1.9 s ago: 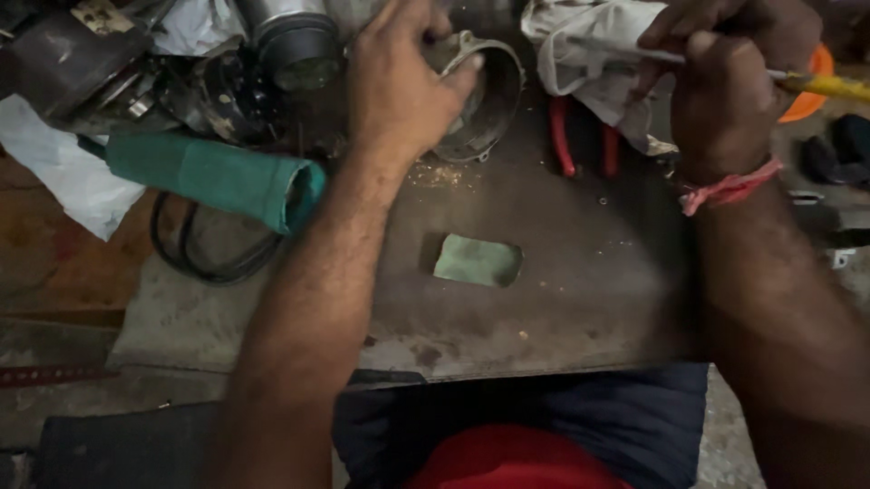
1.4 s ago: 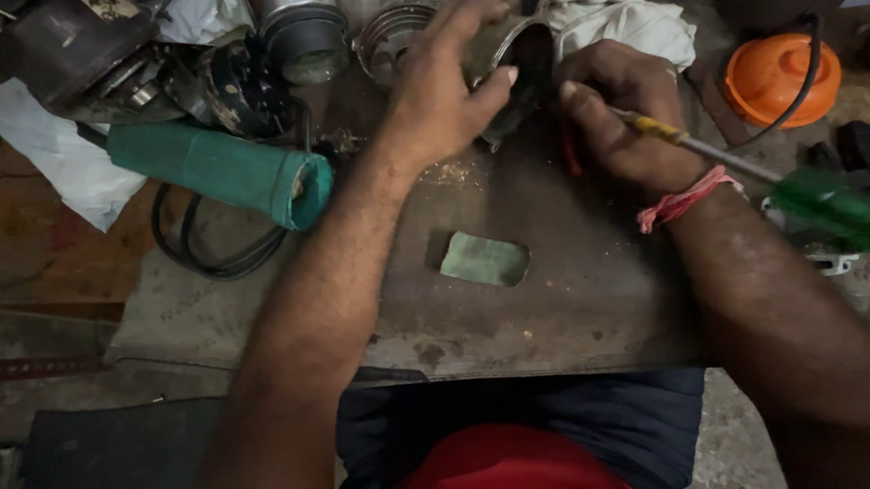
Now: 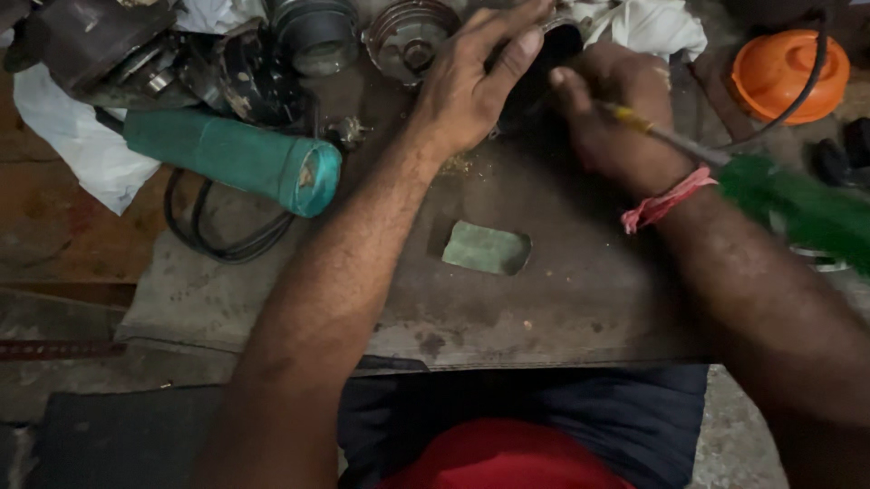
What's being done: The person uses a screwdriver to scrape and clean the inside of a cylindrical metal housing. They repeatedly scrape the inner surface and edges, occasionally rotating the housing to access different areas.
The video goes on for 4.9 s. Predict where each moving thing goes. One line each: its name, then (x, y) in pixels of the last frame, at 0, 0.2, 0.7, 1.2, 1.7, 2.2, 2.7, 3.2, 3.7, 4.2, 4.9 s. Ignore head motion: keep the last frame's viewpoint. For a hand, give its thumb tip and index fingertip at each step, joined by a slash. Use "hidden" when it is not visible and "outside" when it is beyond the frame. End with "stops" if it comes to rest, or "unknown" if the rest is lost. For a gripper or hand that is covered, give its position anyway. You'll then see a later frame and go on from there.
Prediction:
long screwdriver with green handle and yellow band: (693, 148) (750, 67) (738, 88) (707, 141) (728, 125) (751, 117) (752, 107) (765, 103) (759, 94) (774, 121) (735, 111)
left hand: (532, 42)/(541, 1) (529, 43)/(541, 1) (529, 40)/outside (530, 43)/outside (532, 51)/outside (538, 57)/(541, 0) stops
right hand: (564, 61)/(575, 75) (572, 59)/(577, 83) (567, 55)/(574, 74) (559, 69)/(573, 79) (569, 76)/(580, 87) (582, 55)/(582, 84) (581, 67)/(582, 93) (583, 62)/(585, 94) (587, 59)/(590, 87) (607, 44)/(598, 63) (564, 77)/(574, 104)

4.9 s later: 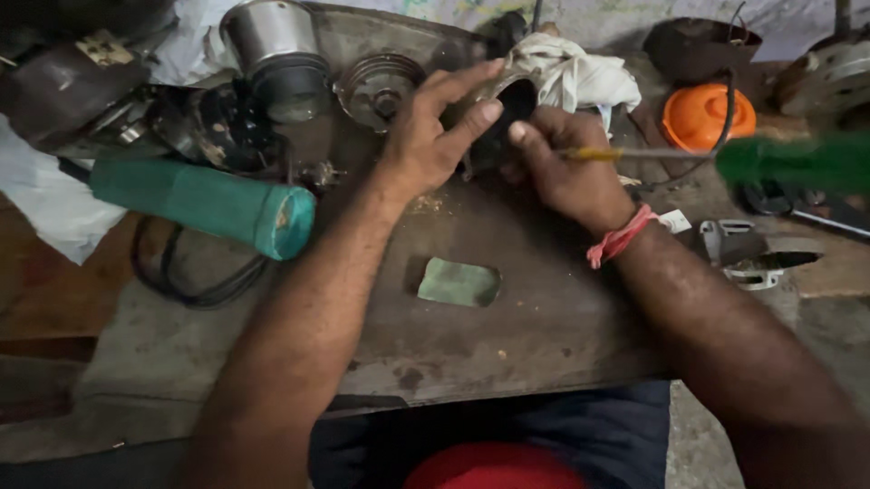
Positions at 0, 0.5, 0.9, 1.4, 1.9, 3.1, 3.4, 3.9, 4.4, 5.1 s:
cylindrical metal housing: (495, 122) (483, 122) (477, 118) (476, 121) (477, 121) (467, 118) stops
long screwdriver with green handle and yellow band: (666, 155) (646, 184) (665, 194) (636, 190) (636, 198) (632, 192) (624, 191) (624, 193) (615, 207) (611, 210)
left hand: (501, 110)/(501, 60) (470, 100)/(474, 61) (453, 93)/(460, 60) (449, 94)/(463, 63) (456, 96)/(467, 62) (432, 95)/(436, 61) (431, 94)/(435, 60) (435, 92)/(438, 57) (438, 87)/(436, 53) (439, 81)/(439, 70)
right hand: (523, 127)/(532, 149) (519, 123)/(528, 137) (522, 134)/(526, 142) (506, 135)/(517, 141) (506, 131)/(515, 137) (500, 145)/(505, 155) (489, 144)/(497, 155) (489, 142)/(495, 153) (490, 143)/(497, 153) (488, 144)/(490, 152)

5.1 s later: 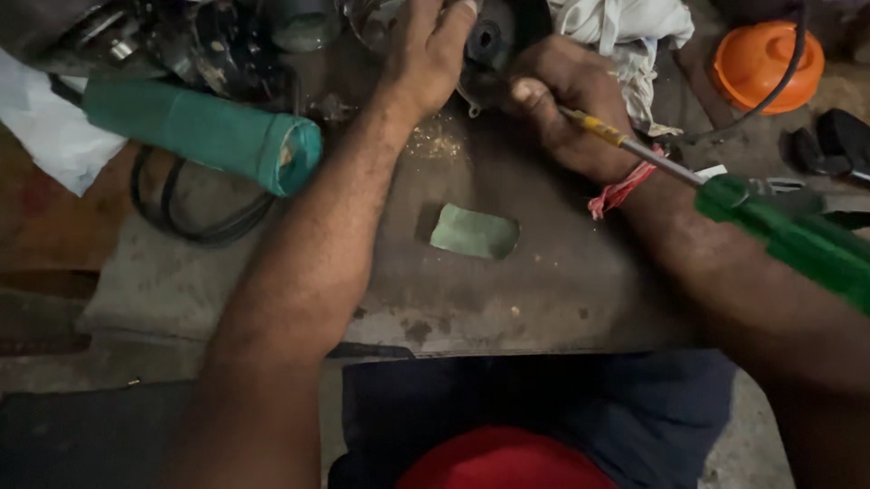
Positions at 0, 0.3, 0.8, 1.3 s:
left hand: (470, 3)/outside (470, 1)/(467, 17) (472, 9)/(469, 4) unknown

